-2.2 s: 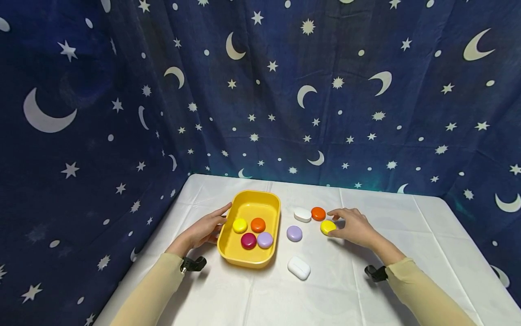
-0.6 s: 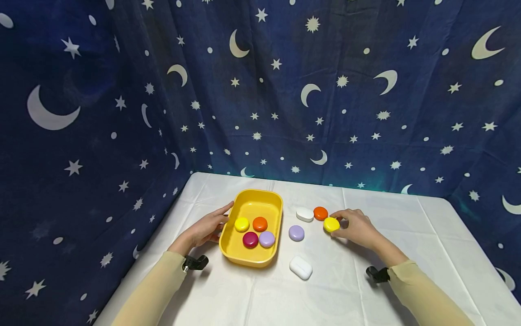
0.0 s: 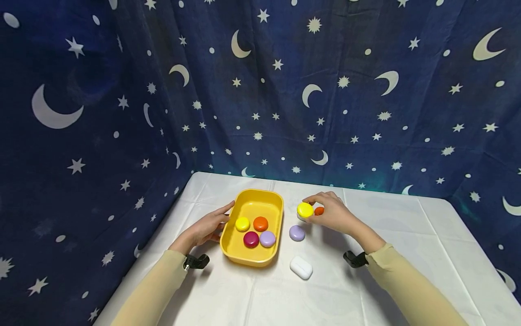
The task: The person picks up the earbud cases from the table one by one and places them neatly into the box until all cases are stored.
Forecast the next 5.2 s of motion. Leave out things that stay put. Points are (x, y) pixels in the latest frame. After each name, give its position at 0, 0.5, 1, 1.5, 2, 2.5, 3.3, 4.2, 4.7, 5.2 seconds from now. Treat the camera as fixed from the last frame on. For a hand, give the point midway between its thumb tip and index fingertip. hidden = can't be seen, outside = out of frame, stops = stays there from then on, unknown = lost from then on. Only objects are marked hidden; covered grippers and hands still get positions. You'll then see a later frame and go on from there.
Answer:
round yellow earbud case: (305, 210) (282, 207) (272, 208) (271, 216) stops
right hand: (307, 212) (284, 209) (273, 211) (278, 202) (293, 202) (311, 201) (325, 204) (323, 213) stops

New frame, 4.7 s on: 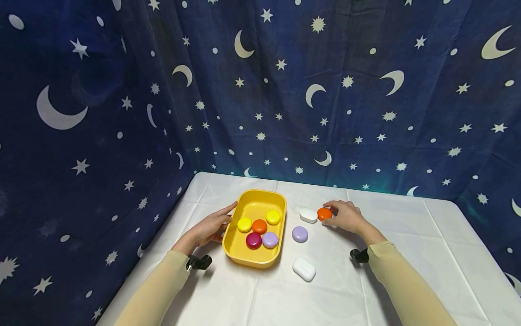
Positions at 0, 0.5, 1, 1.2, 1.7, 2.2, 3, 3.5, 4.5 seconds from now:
round orange earbud case: (325, 215) (325, 214) (325, 202) (314, 200) (286, 206) (274, 214) (273, 228) stops
right hand: (325, 215) (327, 216) (326, 203) (315, 201) (287, 208) (275, 216) (286, 208) (300, 205) (316, 207)

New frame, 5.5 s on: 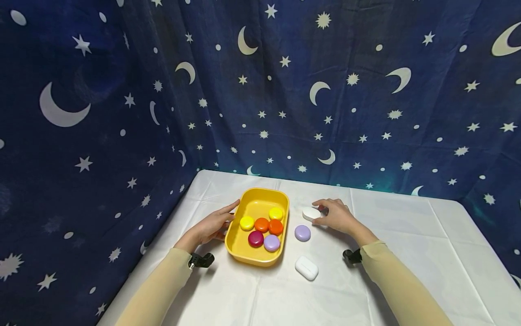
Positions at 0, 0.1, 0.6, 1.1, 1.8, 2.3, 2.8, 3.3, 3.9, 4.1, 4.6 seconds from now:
oval white earbud case: (311, 214) (311, 214) (311, 214) (312, 210) (283, 200) (267, 207) (259, 209) stops
right hand: (315, 214) (315, 215) (314, 215) (314, 212) (285, 203) (269, 210) (263, 208) (274, 204) (289, 205) (294, 206) (301, 213)

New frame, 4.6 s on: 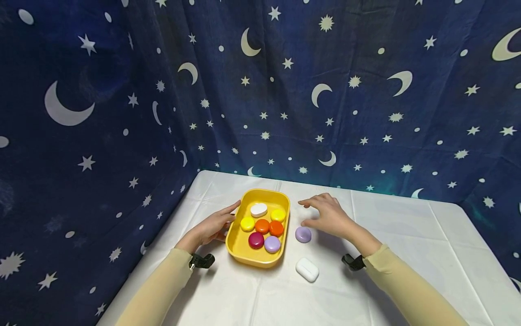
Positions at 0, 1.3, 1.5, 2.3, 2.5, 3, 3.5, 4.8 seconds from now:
round lavender earbud case: (303, 235) (303, 233) (303, 234) (304, 222) (303, 214) (279, 212) (259, 221) (243, 236)
right hand: (302, 215) (305, 236) (304, 236) (306, 224) (304, 217) (279, 215) (260, 225) (260, 220)

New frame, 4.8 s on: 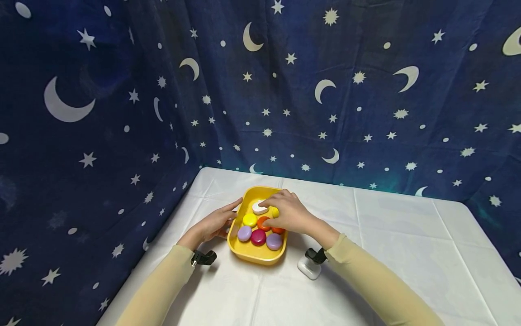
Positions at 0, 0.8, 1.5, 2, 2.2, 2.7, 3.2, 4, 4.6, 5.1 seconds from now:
rectangular white earbud case: (309, 268) (309, 268) (309, 268) (309, 268) (309, 268) (309, 268) (310, 267) (309, 265) (316, 254) (314, 224)
right hand: (262, 217) (304, 220) (314, 247) (315, 258) (316, 264) (315, 277) (312, 271) (312, 267) (319, 257) (318, 228)

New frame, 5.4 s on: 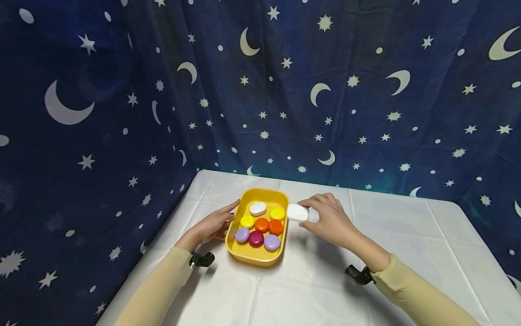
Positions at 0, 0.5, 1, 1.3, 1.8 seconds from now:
rectangular white earbud case: (297, 213) (280, 202) (272, 206) (270, 210) (265, 215)
right hand: (301, 217) (283, 204) (274, 209) (273, 213) (268, 211)

